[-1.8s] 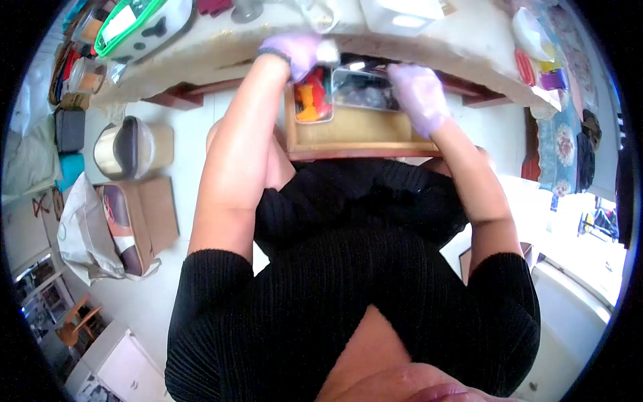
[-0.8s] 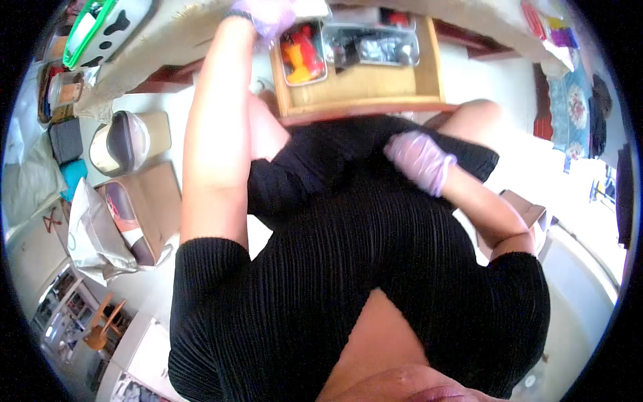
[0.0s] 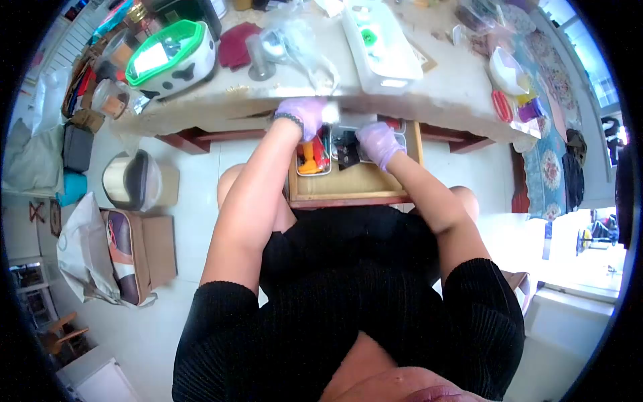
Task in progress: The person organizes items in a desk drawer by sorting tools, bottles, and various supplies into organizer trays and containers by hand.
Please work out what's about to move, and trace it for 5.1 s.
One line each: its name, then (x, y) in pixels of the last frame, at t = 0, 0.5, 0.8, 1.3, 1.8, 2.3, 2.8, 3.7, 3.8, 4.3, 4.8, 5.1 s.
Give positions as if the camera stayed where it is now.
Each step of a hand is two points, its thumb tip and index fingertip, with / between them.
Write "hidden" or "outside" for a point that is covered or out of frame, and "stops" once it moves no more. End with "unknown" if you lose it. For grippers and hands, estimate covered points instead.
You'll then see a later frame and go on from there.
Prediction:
white sponge brush in clear wrapper: (330, 113) (331, 111) (332, 112) (333, 111) (333, 109) (330, 111) (336, 115) (336, 112) (338, 114) (333, 112) (347, 125) (371, 122)
wide flat black packet: (351, 148) (359, 152) (440, 81) (393, 47) stops
long flat dark brown packet: hidden hidden hidden hidden hidden hidden (357, 136) (444, 107) (446, 41) (373, 38) (367, 29) (367, 29)
left hand: (315, 116)/(319, 107) (314, 115)/(325, 101) (311, 115)/(324, 101) (312, 117)/(326, 103) (320, 116)/(320, 112) (306, 117)/(321, 101) (321, 124)/(322, 116) (314, 121)/(333, 107) (315, 121)/(335, 110) (316, 120)/(329, 107) (334, 134)/(342, 121) (359, 143)/(376, 119)
right hand: (366, 139)/(365, 139) (385, 146)/(378, 141) (435, 90)/(434, 77) (388, 28)/(399, 1) (382, 138)/(386, 138) (376, 125)/(380, 124) (344, 151)/(359, 157) (444, 136)/(449, 127) (441, 65)/(444, 60) (386, 21)/(391, 9) (403, 55)/(402, 37) (428, 55)/(427, 41)

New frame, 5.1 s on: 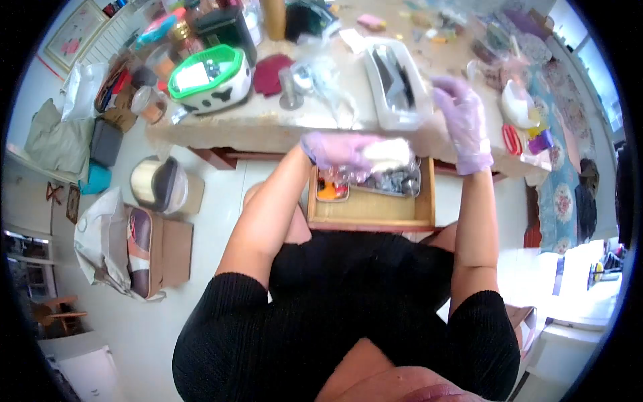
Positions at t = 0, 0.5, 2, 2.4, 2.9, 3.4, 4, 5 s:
white sponge brush in clear wrapper: (384, 154) (410, 140) (426, 42) (412, 42) (408, 50) (415, 38) (414, 42) (394, 73)
long flat dark brown packet: (389, 80) (389, 80) (389, 80) (389, 80) (401, 83) (406, 79) (410, 92) (407, 96)
left hand: (371, 172)/(389, 151) (415, 175)/(397, 111) (416, 131)/(419, 96) (414, 125)/(414, 82) (394, 112)/(388, 86) (391, 100)/(391, 82) (390, 104)/(396, 79) (396, 110)/(403, 71)
right hand: (435, 94)/(435, 81) (386, 198)/(391, 172) (435, 71)/(433, 68) (428, 70)/(434, 73) (427, 73)/(435, 74) (434, 67)/(432, 70) (432, 68)/(430, 70) (418, 92)/(424, 94)

